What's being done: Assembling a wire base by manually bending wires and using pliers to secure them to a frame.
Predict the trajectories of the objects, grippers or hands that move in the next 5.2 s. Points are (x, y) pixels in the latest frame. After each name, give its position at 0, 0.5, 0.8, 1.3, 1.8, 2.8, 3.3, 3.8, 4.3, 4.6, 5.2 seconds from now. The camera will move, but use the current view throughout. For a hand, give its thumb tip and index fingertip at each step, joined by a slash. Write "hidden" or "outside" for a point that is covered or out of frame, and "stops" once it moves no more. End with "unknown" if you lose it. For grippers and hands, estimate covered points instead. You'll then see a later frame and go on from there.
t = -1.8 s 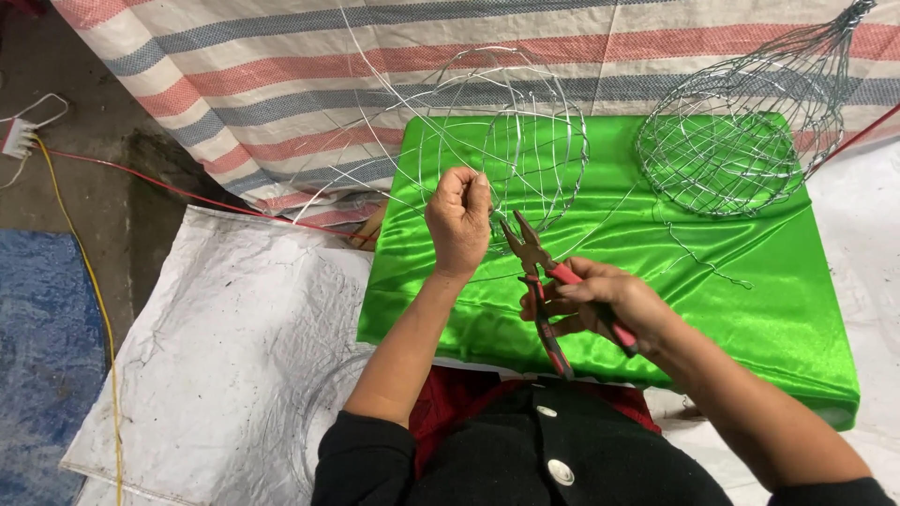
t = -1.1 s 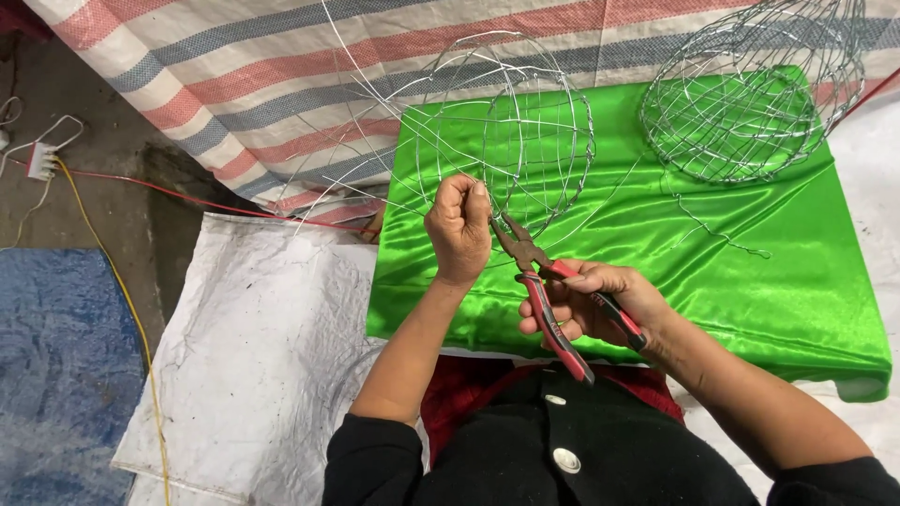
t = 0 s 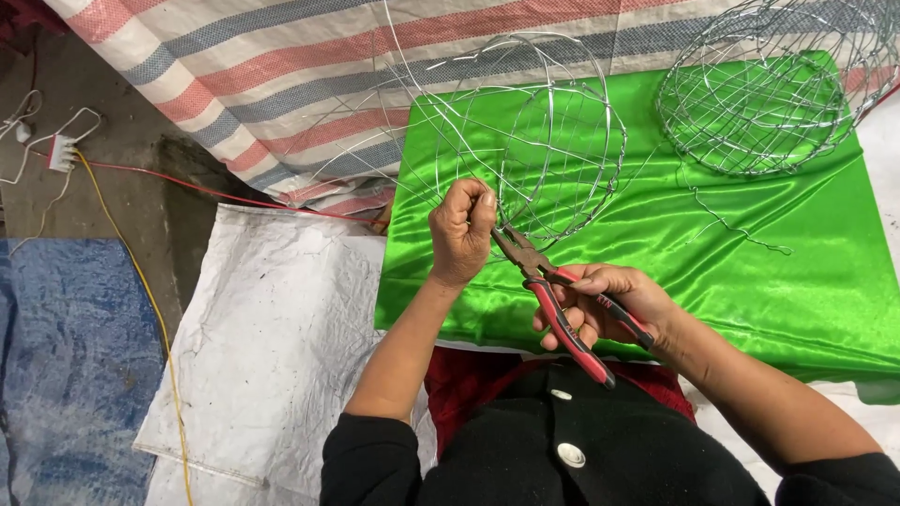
right hand: (585, 281)/(566, 291) (581, 282)/(559, 292) (574, 282)/(554, 290) (568, 280)/(542, 285) (570, 288)/(552, 295) (577, 293)/(560, 298) (578, 290)/(554, 291) (582, 291)/(563, 295) (585, 294)/(567, 300) (586, 292)/(566, 294) (576, 291)/(557, 291)

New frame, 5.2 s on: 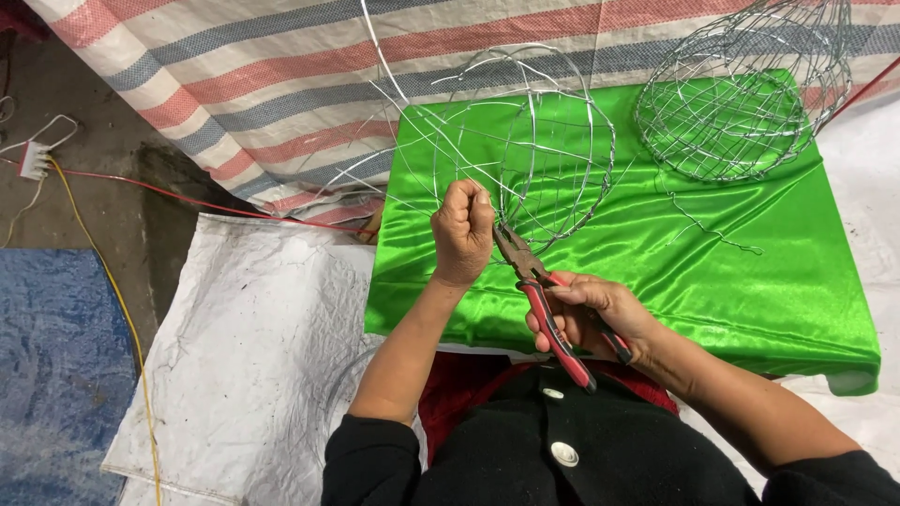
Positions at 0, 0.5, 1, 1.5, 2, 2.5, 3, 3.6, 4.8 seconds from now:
red and black pliers: (539, 278) (579, 289) (608, 288) (599, 302) (585, 287) (585, 276) (590, 272) stops
unfinished wire basket frame: (520, 148) (532, 143) (538, 177) (533, 181) (541, 185) (537, 180) (539, 183) (540, 183) (547, 182)
left hand: (482, 193)/(485, 204) (502, 153)/(505, 165) (545, 187)/(555, 183) (497, 239)/(504, 226) (520, 256)/(517, 244) (518, 257)/(516, 247) (520, 257)/(505, 234) (527, 260)/(508, 246) (534, 255)/(526, 239)
right hand: (565, 291)/(546, 291) (602, 330)/(581, 302) (622, 316)/(620, 311) (610, 322)/(607, 318) (591, 304)/(598, 305) (591, 291)/(601, 295) (600, 277)/(605, 292) (597, 275)/(607, 290) (592, 307)/(619, 292)

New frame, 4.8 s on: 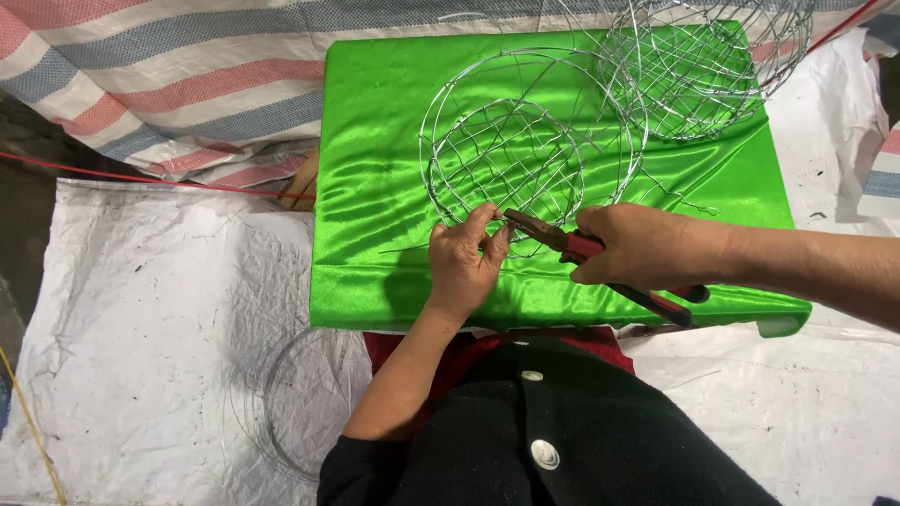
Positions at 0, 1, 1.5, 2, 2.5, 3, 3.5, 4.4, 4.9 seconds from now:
right hand: (578, 285)/(601, 267) (578, 277)/(583, 272) (593, 290)/(596, 283) (592, 294)/(600, 284) (586, 287)/(595, 278) (585, 287)/(586, 265) (593, 294)/(595, 282) (585, 286)/(594, 274) (587, 289)/(599, 274)

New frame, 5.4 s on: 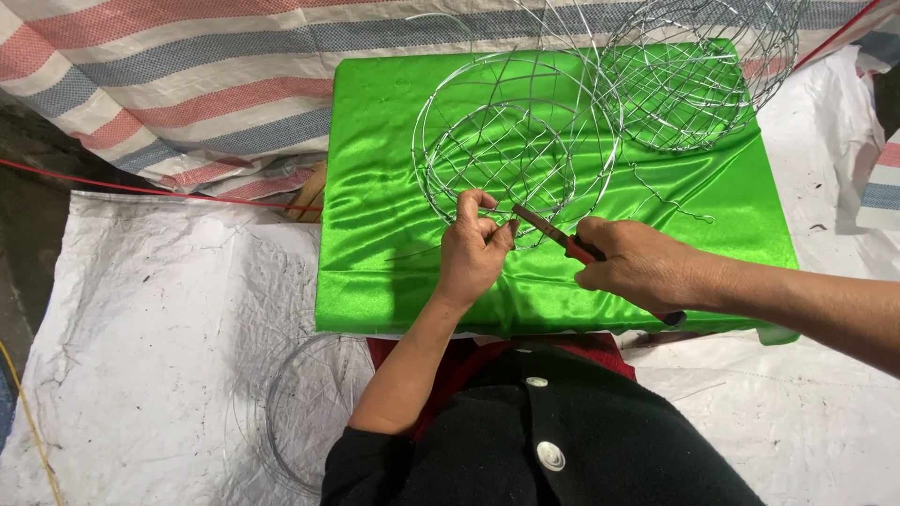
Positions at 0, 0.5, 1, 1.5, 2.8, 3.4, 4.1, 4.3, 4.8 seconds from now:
red and black pliers: (577, 249) (588, 261) (634, 254) (667, 254) stops
left hand: (513, 223)/(493, 206) (511, 220)/(489, 204) (505, 225)/(478, 190) (516, 228)/(507, 223) (506, 222)/(511, 220) (506, 218)/(507, 217) (476, 232)/(452, 218) (503, 220)/(473, 192) (482, 197)/(475, 201)
right hand: (582, 286)/(585, 268) (601, 297)/(607, 283) (625, 279)/(639, 259) (541, 213)/(539, 192) (511, 168)/(513, 184) (509, 155)/(503, 187) (557, 206)/(560, 179) (545, 231)/(542, 210) (528, 224)/(515, 214)

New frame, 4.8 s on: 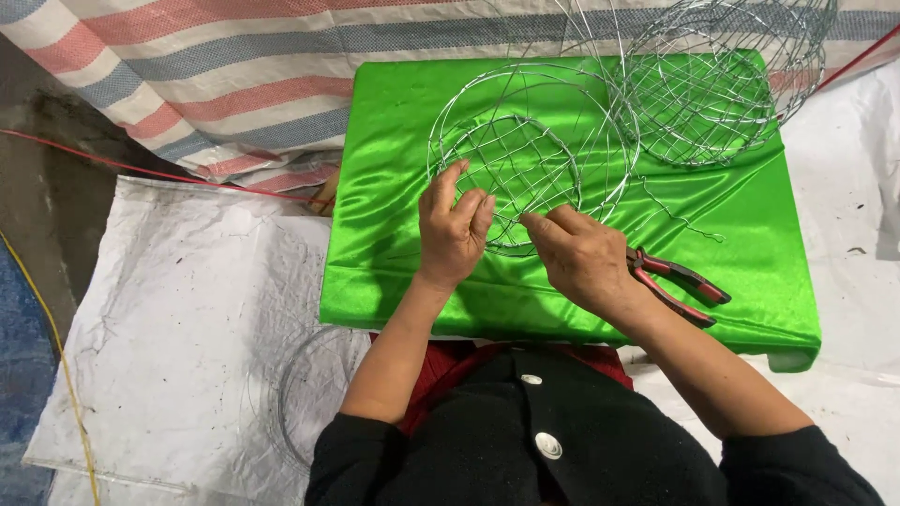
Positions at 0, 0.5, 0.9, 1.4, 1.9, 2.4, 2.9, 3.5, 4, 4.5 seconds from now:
unfinished wire basket frame: (527, 159) (534, 156) (529, 148) (531, 150) (523, 150) (522, 155) (523, 154) (522, 148) (522, 149) (528, 135)
left hand: (494, 197)/(487, 201) (497, 201)/(477, 193) (537, 187)/(529, 167) (502, 138)/(499, 166) (510, 151)/(511, 171) (496, 170)/(515, 132) (462, 137)/(476, 118) (477, 208)/(474, 178) (470, 214)/(471, 188) (517, 180)/(510, 163)
right hand: (537, 227)/(525, 217) (539, 228)/(516, 204) (538, 238)/(529, 228) (543, 225)/(511, 201) (539, 236)/(505, 205) (544, 228)/(513, 205) (552, 228)/(516, 208) (548, 219)/(521, 207) (549, 217)/(520, 209) (554, 215)/(525, 197)

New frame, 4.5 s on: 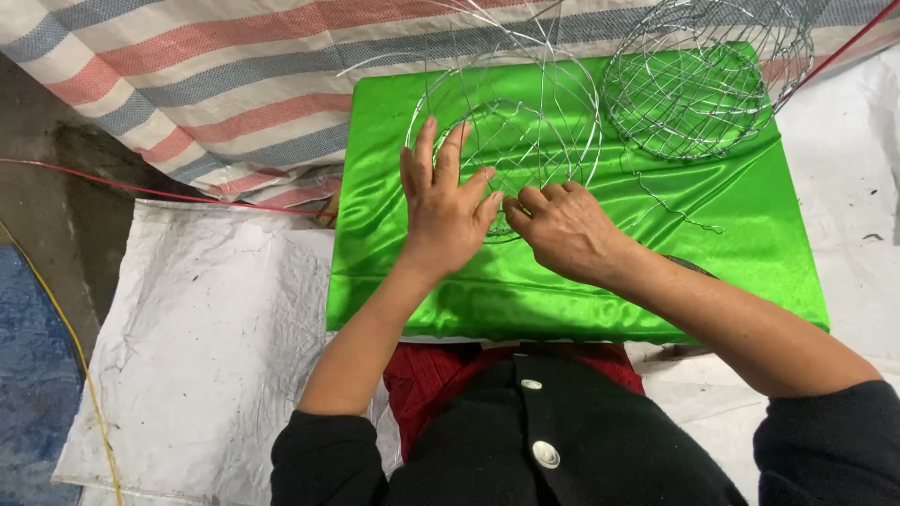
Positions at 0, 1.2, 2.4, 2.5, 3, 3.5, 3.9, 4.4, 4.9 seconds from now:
red and black pliers: (678, 263) (639, 265) (549, 268) (554, 264) (562, 260) (574, 266) (567, 286) (558, 280) (531, 249)
unfinished wire basket frame: (503, 143) (506, 146) (509, 129) (511, 129) (519, 143) (527, 141) (512, 139) (485, 126) (487, 118)
left hand: (495, 188)/(488, 172) (486, 168)/(482, 178) (464, 147)/(466, 169) (464, 150)/(467, 171) (501, 184)/(496, 195) (504, 198)/(498, 209) (467, 188)/(468, 197) (434, 176)/(443, 188) (424, 174)/(434, 188)
right hand: (540, 218)/(510, 203) (627, 279)/(649, 271) (570, 306)/(554, 292) (575, 306)/(560, 288) (591, 285)/(577, 282) (593, 293)/(580, 292) (585, 316)/(581, 310) (575, 321)/(562, 310) (544, 277)/(532, 273)

